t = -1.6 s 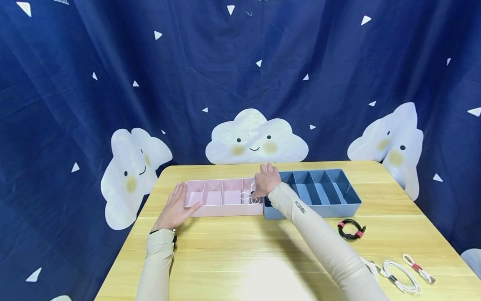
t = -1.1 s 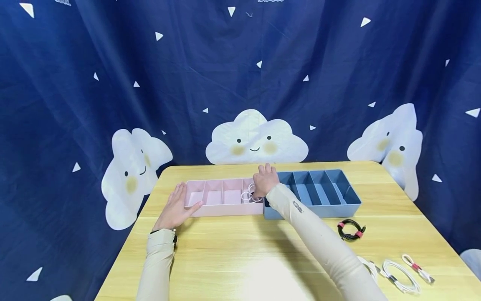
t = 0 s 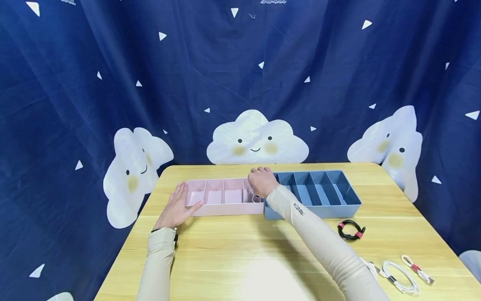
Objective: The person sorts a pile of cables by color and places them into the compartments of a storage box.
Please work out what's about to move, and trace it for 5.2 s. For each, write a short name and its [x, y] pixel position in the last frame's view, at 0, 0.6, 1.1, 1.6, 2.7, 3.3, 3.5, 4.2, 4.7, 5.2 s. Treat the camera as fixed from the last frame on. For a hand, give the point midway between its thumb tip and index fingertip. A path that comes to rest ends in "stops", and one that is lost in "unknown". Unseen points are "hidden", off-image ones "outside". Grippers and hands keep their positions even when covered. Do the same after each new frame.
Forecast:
right hand: [252, 189] [256, 189] [259, 184] [253, 184] [257, 185] [254, 192] [255, 189] [278, 179] [297, 178] [322, 182]

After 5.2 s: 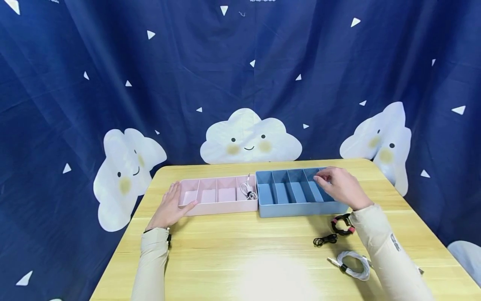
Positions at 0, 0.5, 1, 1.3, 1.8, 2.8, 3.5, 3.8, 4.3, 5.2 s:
right hand: [314, 180] [334, 182] [347, 188] [351, 192] [355, 201] [350, 218] [347, 225] [346, 228] stops

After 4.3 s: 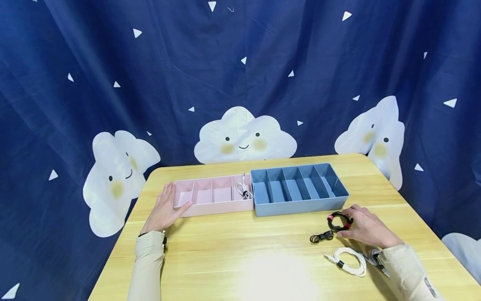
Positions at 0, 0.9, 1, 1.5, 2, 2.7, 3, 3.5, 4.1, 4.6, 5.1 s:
coiled black cable with red ties: [339, 222] [340, 222] [339, 222] [339, 222] [339, 221] [342, 219] [342, 216] [335, 209] [318, 201] [312, 196] [303, 191]
right hand: [339, 227] [339, 226] [339, 226] [338, 226] [338, 225] [340, 221] [339, 219] [332, 213] [316, 203] [309, 199] [301, 193]

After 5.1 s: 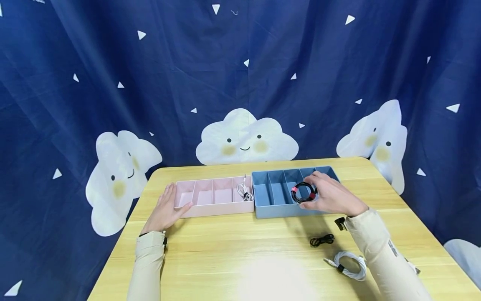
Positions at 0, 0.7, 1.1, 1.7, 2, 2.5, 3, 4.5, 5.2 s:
coiled black cable with red ties: [304, 193] [296, 189] [293, 188] [285, 184] [282, 183] [277, 182] [274, 184] [266, 185] [265, 185]
right hand: [301, 195] [293, 190] [290, 189] [284, 186] [280, 186] [275, 186] [273, 185] [264, 187] [264, 187]

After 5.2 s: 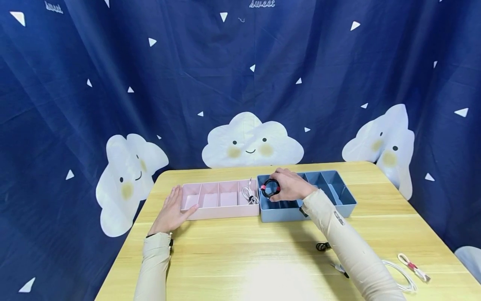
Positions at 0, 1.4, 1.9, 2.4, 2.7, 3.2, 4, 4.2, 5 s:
coiled black cable with red ties: [271, 188] [270, 189] [270, 190] [270, 190] [269, 190] [265, 198] stops
right hand: [269, 190] [268, 191] [268, 191] [268, 191] [268, 190] [268, 190] [273, 189] [276, 189] [297, 190]

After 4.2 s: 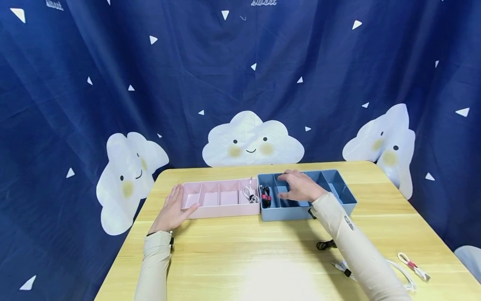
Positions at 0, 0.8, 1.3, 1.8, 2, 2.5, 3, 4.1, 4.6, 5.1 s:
right hand: [277, 188] [298, 189] [313, 193] [327, 199] [333, 202] [349, 216] [363, 230] [379, 265] [380, 272] [382, 275]

